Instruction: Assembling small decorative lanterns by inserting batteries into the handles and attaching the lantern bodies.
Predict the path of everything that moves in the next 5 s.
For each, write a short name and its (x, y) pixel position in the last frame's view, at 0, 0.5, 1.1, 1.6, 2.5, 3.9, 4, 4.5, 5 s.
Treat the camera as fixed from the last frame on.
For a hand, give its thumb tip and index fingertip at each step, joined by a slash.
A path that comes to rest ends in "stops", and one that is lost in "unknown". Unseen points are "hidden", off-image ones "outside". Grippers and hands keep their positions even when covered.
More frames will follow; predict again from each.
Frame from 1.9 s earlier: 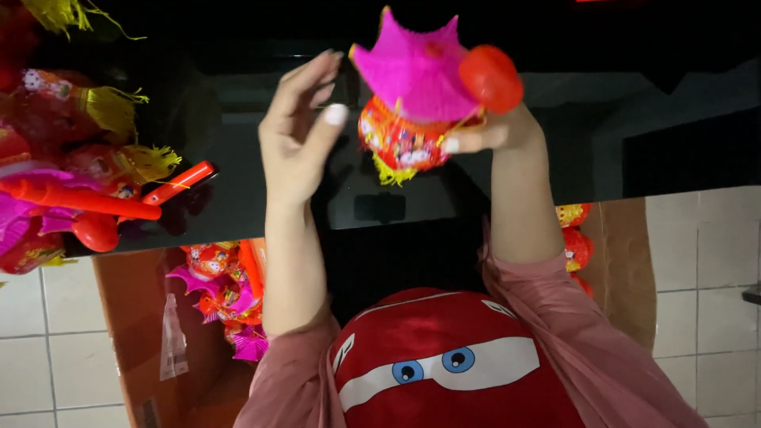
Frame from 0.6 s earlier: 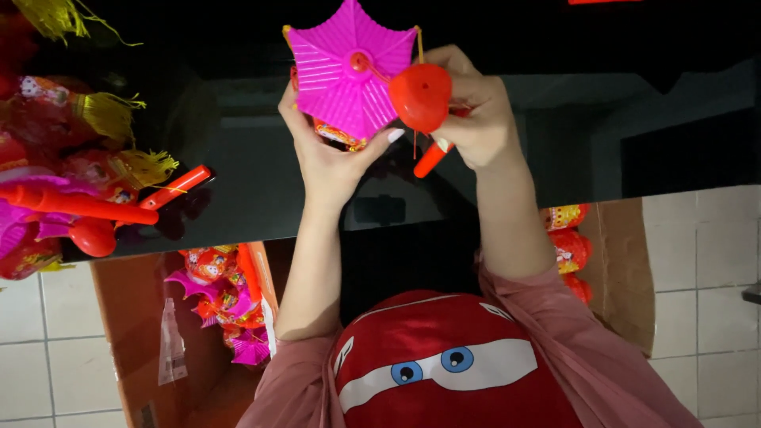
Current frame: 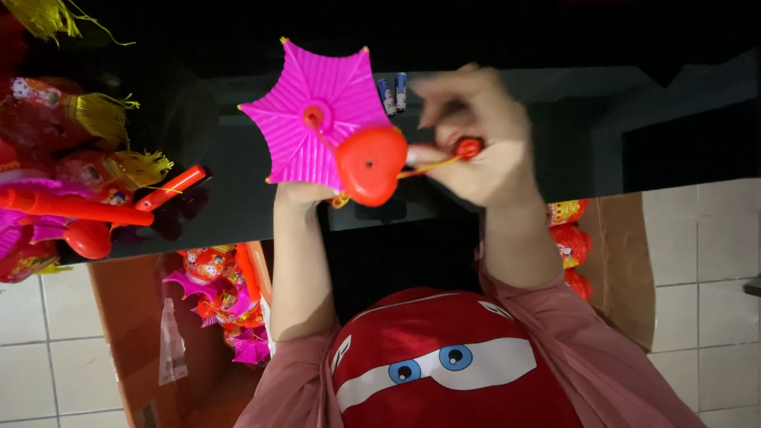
red lantern with pink roof: (316, 131) (355, 171) (335, 139) (277, 97) (223, 102) stops
red plastic handle tube: (467, 150) (452, 168) (442, 148) (420, 111) (405, 122) (412, 127) stops
left hand: (349, 171)/(327, 118) (336, 162)/(323, 105) (323, 167)/(323, 108) (310, 105)/(270, 96) (384, 99)/(392, 82) (369, 102)/(376, 84) stops
right hand: (395, 151)/(422, 92) (401, 158)/(405, 148) (396, 137)/(395, 127) (421, 126)/(413, 98) (424, 134)/(415, 108) (422, 144)/(436, 127) (440, 143)/(434, 127) (432, 138)/(421, 148) (428, 146)/(423, 130)

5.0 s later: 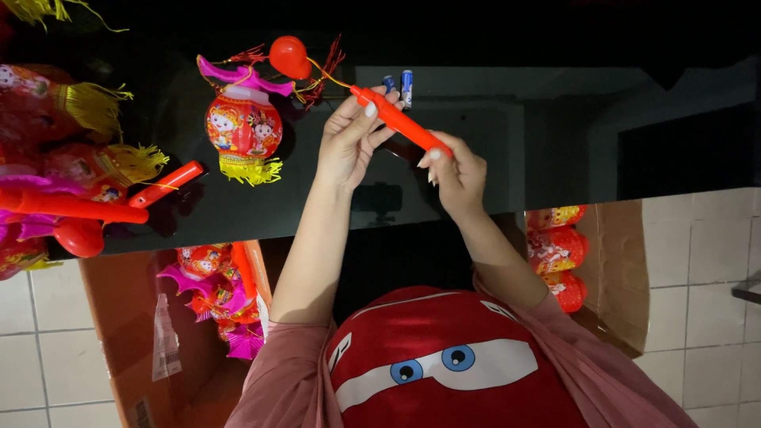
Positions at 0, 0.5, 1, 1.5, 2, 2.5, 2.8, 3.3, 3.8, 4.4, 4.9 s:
red plastic handle tube: (417, 133) (405, 134) (387, 120) (369, 116) (370, 118) (382, 131) (385, 133) (393, 134) (392, 130) (394, 132) (407, 127)
blue and white battery: (390, 86) (390, 86) (390, 86) (390, 86) (403, 72) (411, 59) (410, 73) hidden hidden hidden hidden
blue and white battery: (407, 88) (407, 88) (407, 88) (407, 88) (407, 88) (407, 88) (407, 88) (409, 84) (411, 81) (405, 85) (427, 82)
left hand: (374, 107)/(381, 88) (358, 105)/(368, 85) (369, 112)/(390, 98) (358, 99)/(371, 88) (351, 94)/(366, 81) (368, 107)/(382, 83) (371, 111)/(386, 84) (381, 113)/(395, 90) (381, 112)/(395, 92) (384, 115)/(394, 90) (388, 113)/(400, 87)
right hand: (434, 151)/(429, 134) (421, 158)/(424, 132) (402, 148)/(400, 132) (389, 101)/(403, 90) (406, 82)/(413, 77) (422, 44)/(410, 34) (417, 59)/(405, 41) (404, 78)/(385, 76) (406, 95)/(409, 79) (411, 85)/(408, 81) (418, 116)/(401, 97)

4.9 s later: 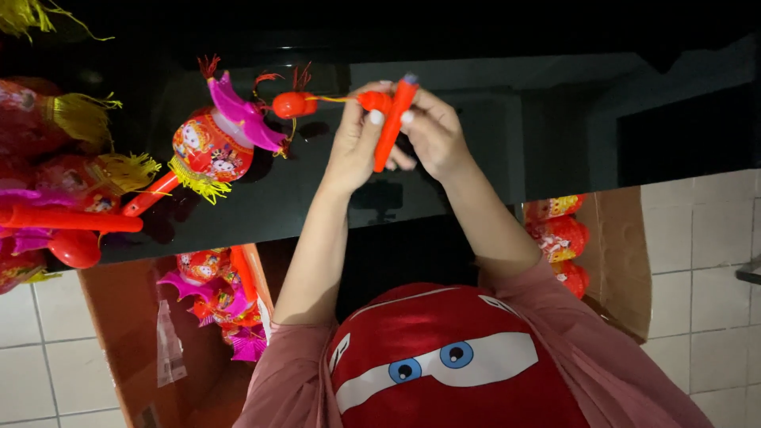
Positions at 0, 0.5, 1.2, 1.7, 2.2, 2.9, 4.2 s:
blue and white battery: (410, 80) (374, 82) hidden hidden hidden hidden hidden
left hand: (374, 112)/(385, 85) (354, 80)/(367, 68) (371, 91)/(377, 81) (375, 99)/(388, 82) (368, 98)/(380, 79) stops
right hand: (405, 113)/(388, 95) (397, 112)/(390, 100) (388, 120)/(400, 108) (409, 111)/(390, 117) (410, 107)/(384, 125) (400, 114)/(391, 101) (370, 135)/(392, 93)

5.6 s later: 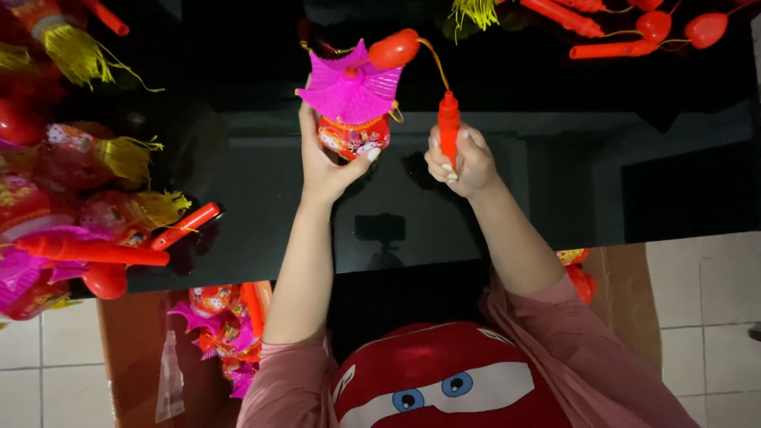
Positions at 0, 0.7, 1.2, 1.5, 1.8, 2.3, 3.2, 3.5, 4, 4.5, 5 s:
red lantern with pink roof: (352, 114) (368, 122) (396, 130) (401, 123) (421, 111) (433, 154) (413, 138) (395, 116) (361, 112) (356, 111) (390, 129)
left hand: (380, 154)/(315, 84) (394, 167)/(346, 107) (407, 182)/(350, 107) (406, 192)/(367, 105) (360, 132)/(378, 141) (373, 169)/(368, 110) (371, 132)/(378, 130) (409, 179)/(374, 100) (382, 143)/(356, 105) (377, 144)/(346, 101) (388, 167)/(366, 114)
right hand: (464, 127)/(435, 144) (465, 128)/(434, 144) (408, 179)/(410, 122) (419, 169)/(420, 119) (424, 165)/(425, 117) (465, 178)/(463, 136) (437, 150)/(431, 112) (414, 155)/(422, 102) (445, 112)/(418, 115) (451, 126)/(425, 122) (409, 167)/(416, 127)

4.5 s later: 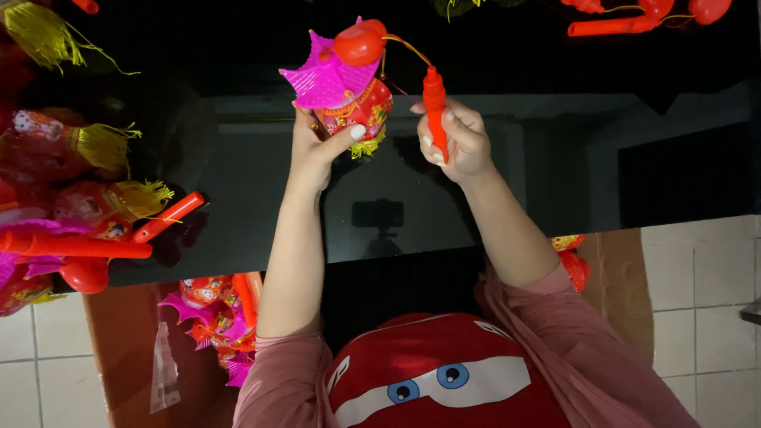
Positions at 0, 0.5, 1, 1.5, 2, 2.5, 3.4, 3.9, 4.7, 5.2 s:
red lantern with pink roof: (345, 95) (382, 113) (391, 110) (416, 96) (434, 92) (452, 90) (389, 137) (377, 165) (321, 182) (321, 182)
red plastic handle tube: (438, 128) (437, 122) (435, 125) (453, 120) (437, 149) (440, 150) (436, 132) (461, 163) (459, 206) (440, 182)
left hand: (367, 130)/(333, 84) (379, 154)/(355, 98) (401, 172)/(367, 83) (393, 152)/(401, 161) (392, 154)/(389, 122) (401, 167)/(398, 150) (407, 174)/(368, 100) (400, 181)/(340, 129) (445, 179)/(456, 158) (422, 165)/(426, 144)
right hand: (445, 110)/(418, 106) (401, 153)/(408, 111) (395, 156)/(406, 105) (425, 138)/(428, 109) (453, 126)/(441, 100) (474, 122)/(451, 88) (412, 156)/(415, 127) (428, 160)/(439, 121) (459, 195)/(446, 188) (452, 190)/(439, 188)

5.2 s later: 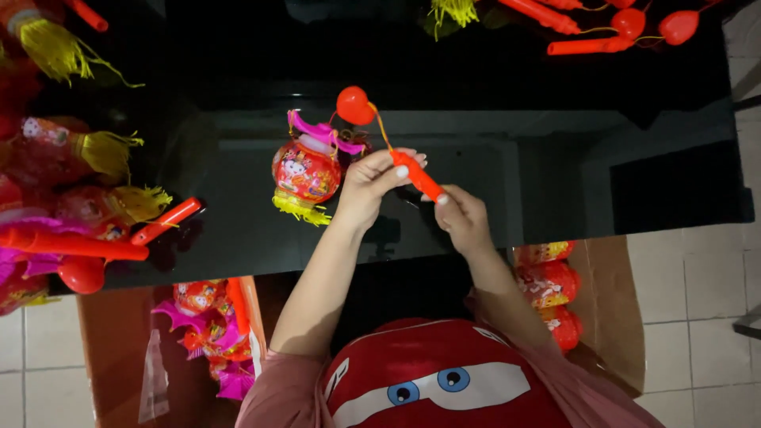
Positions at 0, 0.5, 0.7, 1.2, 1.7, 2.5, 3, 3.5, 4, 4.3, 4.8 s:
red plastic handle tube: (428, 185) (429, 180) (427, 180) (427, 183) (423, 183) (418, 185) (405, 201) (441, 104) (405, 175) (425, 147) (438, 97)
blue and white battery: hidden hidden hidden hidden hidden hidden hidden (386, 187) (396, 173) (414, 140) (417, 113)
blue and white battery: hidden hidden hidden hidden hidden (378, 159) (372, 173) (377, 182) (391, 168) (406, 130) (403, 100)
left hand: (410, 169)/(414, 149) (391, 163)/(397, 143) (385, 159)/(390, 139) (382, 161)/(388, 142) (380, 163)/(386, 143) (357, 152)/(364, 132) (365, 138)/(383, 132) (377, 149)/(396, 147) (379, 145)/(393, 141) (357, 134)/(366, 124) (372, 125)/(381, 116)
right hand: (440, 195)/(428, 193) (453, 193)/(441, 200) (439, 194)/(447, 184) (447, 197)/(444, 202) (449, 204)/(439, 189) (433, 206)/(445, 202) (413, 209)/(419, 190) (473, 83)/(482, 59) (387, 178)/(387, 153) (407, 145)/(416, 125) (402, 110)/(450, 55)

